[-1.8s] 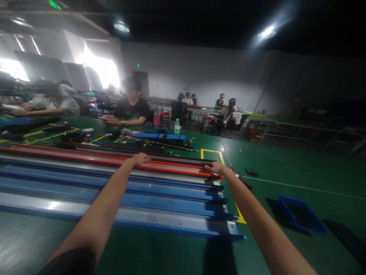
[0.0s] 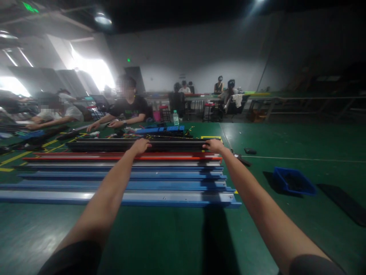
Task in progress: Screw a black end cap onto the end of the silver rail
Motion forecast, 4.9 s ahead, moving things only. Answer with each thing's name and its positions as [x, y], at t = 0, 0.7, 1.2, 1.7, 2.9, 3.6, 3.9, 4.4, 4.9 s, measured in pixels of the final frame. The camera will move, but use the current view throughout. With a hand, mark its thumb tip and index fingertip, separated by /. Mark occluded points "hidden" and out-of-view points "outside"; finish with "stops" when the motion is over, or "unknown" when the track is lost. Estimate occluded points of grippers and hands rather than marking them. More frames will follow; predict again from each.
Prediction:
silver rail with black sides: [148, 144] [139, 148] [137, 153] [134, 159] [127, 180] [121, 196] [121, 202] [117, 213] [119, 220]
left hand: [151, 147]/[150, 144] [148, 150]/[145, 148] [143, 153]/[143, 153] [140, 157]/[141, 158] [126, 177]/[127, 176] [116, 197]/[115, 197] [113, 206]/[110, 206] [108, 219]/[109, 219] [113, 224]/[112, 225]
right hand: [202, 146]/[205, 146] [204, 151]/[207, 150] [206, 157]/[209, 155] [208, 162]/[210, 158] [208, 183]/[211, 181] [209, 202]/[214, 201] [210, 210]/[216, 210] [212, 223]/[216, 224] [213, 229]/[217, 229]

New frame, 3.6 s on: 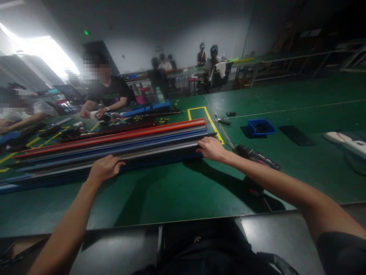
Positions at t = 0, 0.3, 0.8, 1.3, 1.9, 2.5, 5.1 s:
silver rail with black sides: [126, 160] [127, 162] [127, 170] [128, 175] [129, 171] [132, 166] [132, 166]
red rail: [117, 137] [117, 137] [117, 137] [117, 137] [117, 137] [119, 134] [124, 130]
left hand: [122, 161]/[121, 162] [121, 167]/[119, 168] [121, 176]/[121, 176] [126, 179]/[125, 180] [128, 176]/[127, 173] [138, 135]/[135, 131] [143, 130]/[140, 128]
right hand: [197, 150]/[200, 149] [198, 154]/[203, 154] [200, 162]/[204, 163] [202, 166]/[205, 167] [200, 165]/[205, 163] [198, 120]/[199, 122] [195, 123]/[195, 116]

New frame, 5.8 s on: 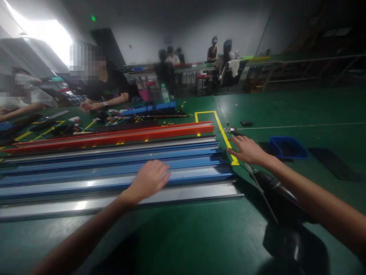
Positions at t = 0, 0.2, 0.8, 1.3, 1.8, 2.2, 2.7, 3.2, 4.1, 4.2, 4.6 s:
silver rail with black sides: [112, 203] [112, 203] [125, 220] [138, 216] [136, 218] [135, 220] [118, 219] [115, 220] [107, 220] [107, 219] [110, 215]
black cordless drill: [283, 195] [283, 195] [277, 203] [292, 213] [301, 206] stops
black end cap: hidden hidden hidden hidden hidden hidden hidden [266, 171] [253, 194] [251, 198] [253, 198]
left hand: [169, 173]/[168, 169] [182, 209]/[180, 197] [171, 212]/[168, 211] [155, 221]/[156, 220] unknown
right hand: [227, 149]/[228, 140] [258, 168]/[257, 160] [276, 204]/[274, 180] [290, 212]/[286, 186] [290, 154]/[290, 153] [276, 147]/[280, 144] [282, 146]/[283, 147] [269, 170]/[263, 170] [246, 206]/[242, 186] [245, 209]/[242, 188] [244, 207]/[247, 193]

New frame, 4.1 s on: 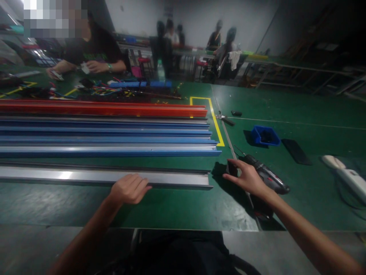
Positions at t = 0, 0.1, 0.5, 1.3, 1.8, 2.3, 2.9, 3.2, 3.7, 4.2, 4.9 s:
silver rail with black sides: [97, 177] [97, 176] [102, 174] [98, 168] [97, 165] [99, 156] stops
second silver rail with dark sides: [105, 121] [105, 121] [105, 121] [105, 121] [105, 121] [105, 121] [110, 110] [111, 109] [110, 109] [110, 109] [100, 109]
blue rail: [103, 128] [103, 128] [103, 128] [103, 128] [103, 128] [103, 128] [103, 128] [103, 128] [103, 128] [103, 128] [102, 116]
black end cap: [232, 168] [230, 171] [232, 170] [205, 168] stops
left hand: [150, 184]/[144, 185] [149, 184]/[144, 185] [147, 180]/[142, 182] [149, 175]/[145, 175] [150, 176]/[148, 172] [130, 124]/[128, 123] [134, 122]/[131, 118] [134, 121]/[131, 117] [135, 119]/[132, 115] [136, 118]/[134, 114] [124, 125]/[117, 130]
right hand: [224, 175]/[224, 161] [224, 177]/[224, 162] [223, 176]/[227, 166] [210, 165]/[204, 159] [207, 167]/[202, 158] [208, 131]/[206, 131] [201, 120]/[199, 122] [197, 123]/[199, 121] [198, 122]/[199, 119] [198, 118]/[199, 115] [201, 127]/[201, 130]

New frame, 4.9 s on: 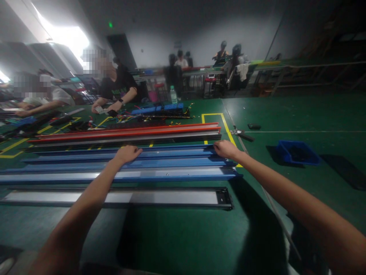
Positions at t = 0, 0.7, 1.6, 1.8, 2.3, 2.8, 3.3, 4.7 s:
blue rail: [122, 154] [122, 151] [122, 146] stops
blue rail: [121, 164] [121, 164] [121, 164] [121, 164] [116, 161] [114, 163] [117, 155] [121, 160]
left hand: [142, 150]/[136, 155] [142, 151]/[140, 148] [144, 148]/[142, 145] [144, 148]/[142, 144] [142, 149]/[140, 148] [138, 157]/[138, 156] [139, 152]/[139, 150] [138, 168]/[138, 167]
right hand: [215, 147]/[216, 150] [214, 145]/[216, 148] [212, 147]/[213, 143] [211, 146]/[212, 142] [216, 153]/[216, 151] [218, 153]/[217, 153] [216, 147]/[216, 147] [218, 168]/[217, 162]

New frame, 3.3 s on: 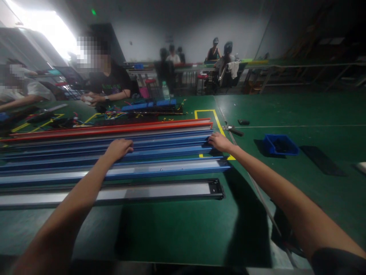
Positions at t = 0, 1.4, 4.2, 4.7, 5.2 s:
silver rail with black sides: [102, 196] [102, 196] [106, 201] [131, 209] [136, 199]
blue rail: [109, 151] [135, 153] stops
long blue rail with silver inside: [96, 174] [95, 175] [120, 166] stops
black end cap: [216, 188] [216, 188] [210, 183] [211, 189] [209, 183]
left hand: [132, 149]/[131, 147] [132, 165]/[131, 164] [210, 191]/[215, 182] [214, 195]/[212, 185] [213, 188]/[211, 179]
right hand: [209, 142]/[209, 142] [211, 161]/[210, 156] unknown

